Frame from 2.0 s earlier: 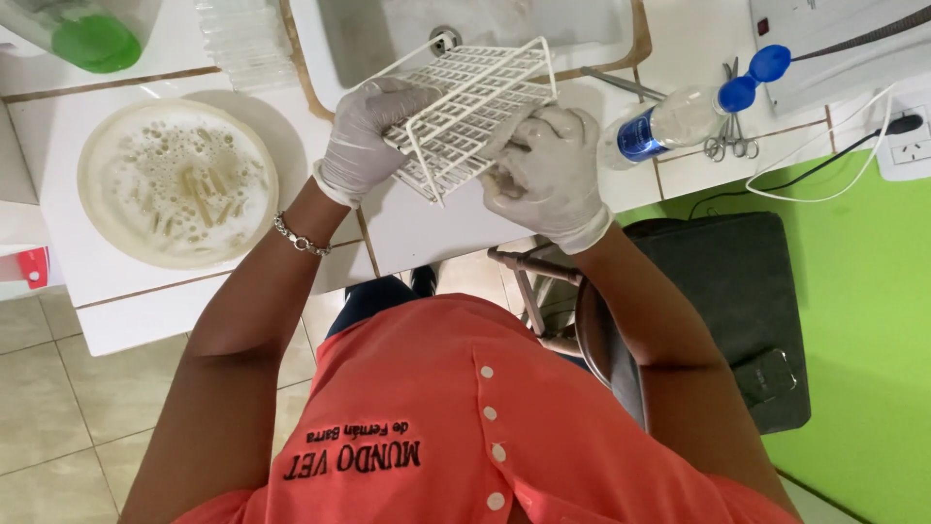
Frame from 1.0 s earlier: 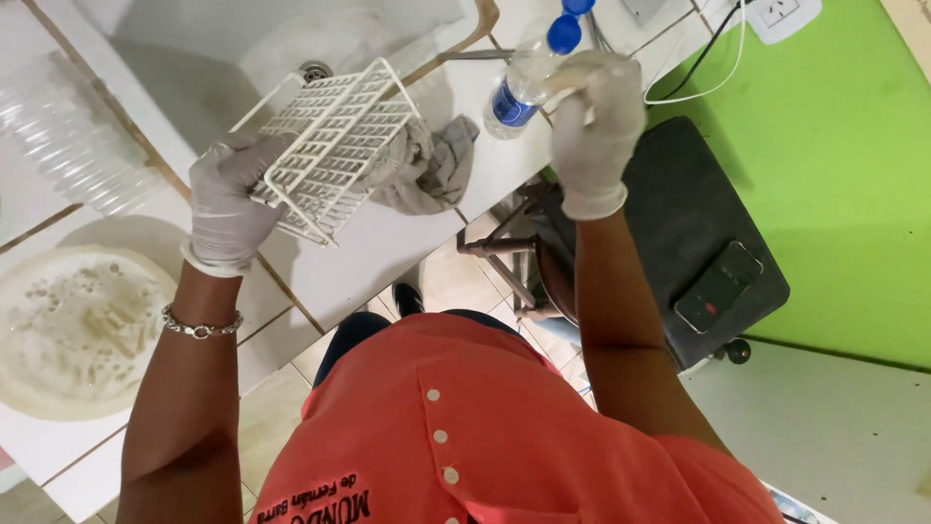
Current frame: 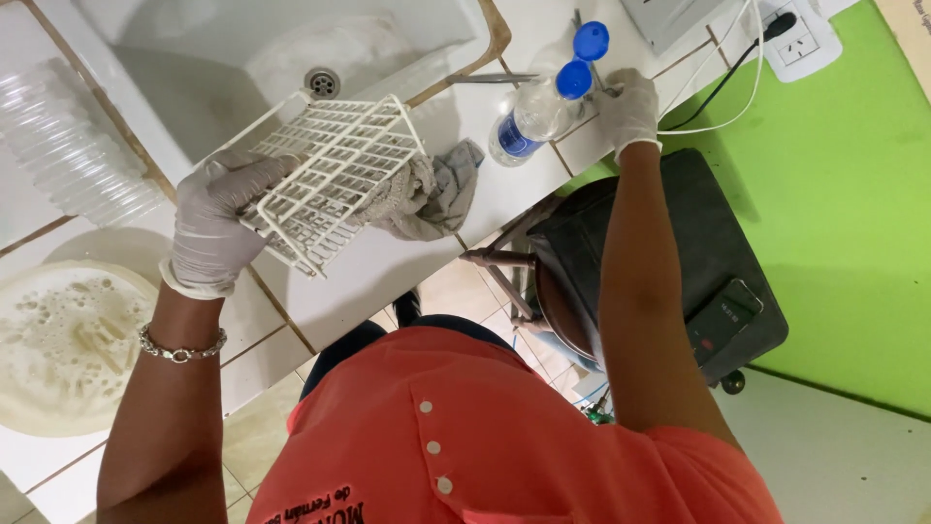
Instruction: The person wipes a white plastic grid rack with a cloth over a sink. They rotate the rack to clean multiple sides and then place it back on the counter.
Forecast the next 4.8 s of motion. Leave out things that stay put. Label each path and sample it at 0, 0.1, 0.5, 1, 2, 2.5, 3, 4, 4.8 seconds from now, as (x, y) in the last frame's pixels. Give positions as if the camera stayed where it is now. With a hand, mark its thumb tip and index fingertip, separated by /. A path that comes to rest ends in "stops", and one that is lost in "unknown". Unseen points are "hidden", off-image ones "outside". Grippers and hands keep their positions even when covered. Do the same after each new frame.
white plastic grid rack: (332, 180) (330, 182) (323, 182) (319, 181) (316, 183) (314, 183) (316, 186) (311, 188) (300, 177)
metal ring-handled forceps: (594, 70) (598, 61) (632, 26) (639, 51) (618, 85) (635, 95) (666, 83) (461, 199) (397, 196)
metal ring-handled forceps: hidden hidden (612, 61) (603, 80) (584, 116) (584, 143) stops
left hand: (303, 198)/(291, 164) (303, 198)/(292, 162) (300, 201)/(289, 168) (296, 199)/(286, 167) (292, 202)/(284, 166) (290, 200)/(281, 168) (288, 205)/(281, 169) (280, 210)/(284, 179) (261, 190)/(274, 161)
right hand: (598, 93)/(606, 80) (595, 83)/(600, 82) (623, 54)/(629, 47) (643, 70)/(644, 63) (614, 100)/(611, 101) (608, 117)/(624, 101) (680, 101)/(698, 79) (531, 165)/(526, 164) (415, 214)/(424, 192)

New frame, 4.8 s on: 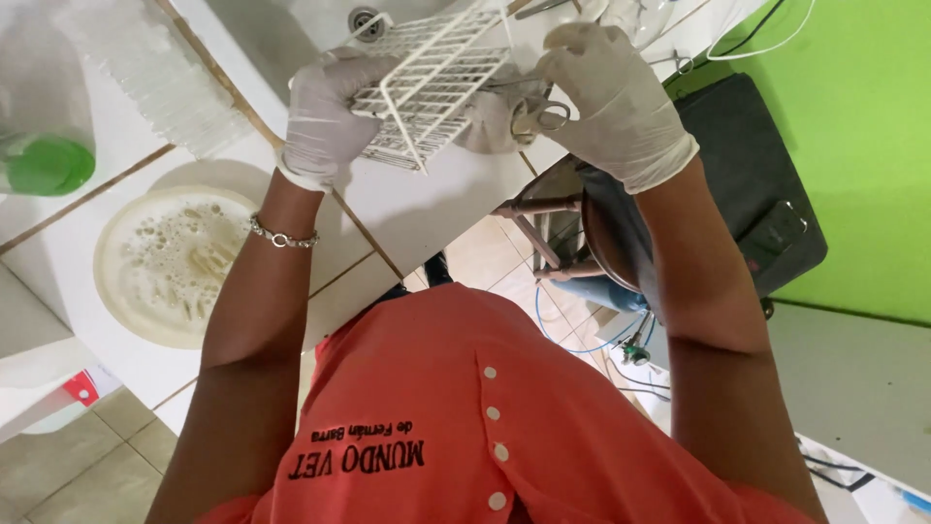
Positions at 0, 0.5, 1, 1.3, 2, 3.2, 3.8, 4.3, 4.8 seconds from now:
white plastic grid rack: (425, 84) (437, 93) (449, 92) (438, 82) (430, 72) (451, 81) stops
metal ring-handled forceps: (524, 96) (502, 124) (508, 136) (520, 115) (512, 114) (529, 108) (525, 108) (498, 146) (495, 143)
left hand: (384, 101)/(405, 66) (378, 115)/(412, 67) (381, 123)/(422, 73) (381, 106)/(412, 55) (388, 91)/(407, 52) (386, 103)/(428, 59) (391, 98)/(432, 55) stops
right hand: (534, 117)/(544, 94) (532, 136)/(529, 141) (512, 148)/(505, 129) (513, 103)/(553, 129) (524, 124)/(542, 132) (527, 127)/(511, 137) (546, 118)/(547, 108) (508, 157)/(549, 155) (493, 146)/(510, 157)

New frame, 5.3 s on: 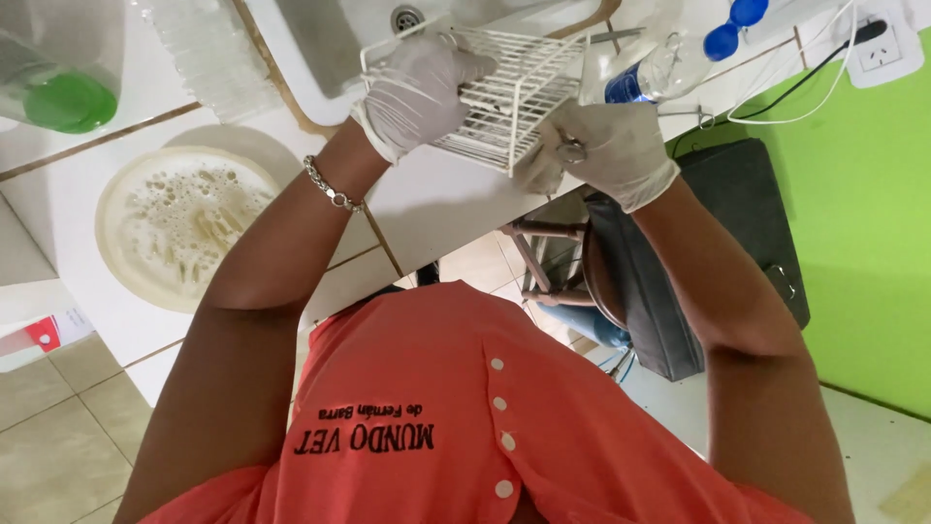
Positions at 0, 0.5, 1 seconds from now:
right hand: (567, 149)/(568, 165) (562, 147)/(571, 166) (575, 121)/(579, 144)

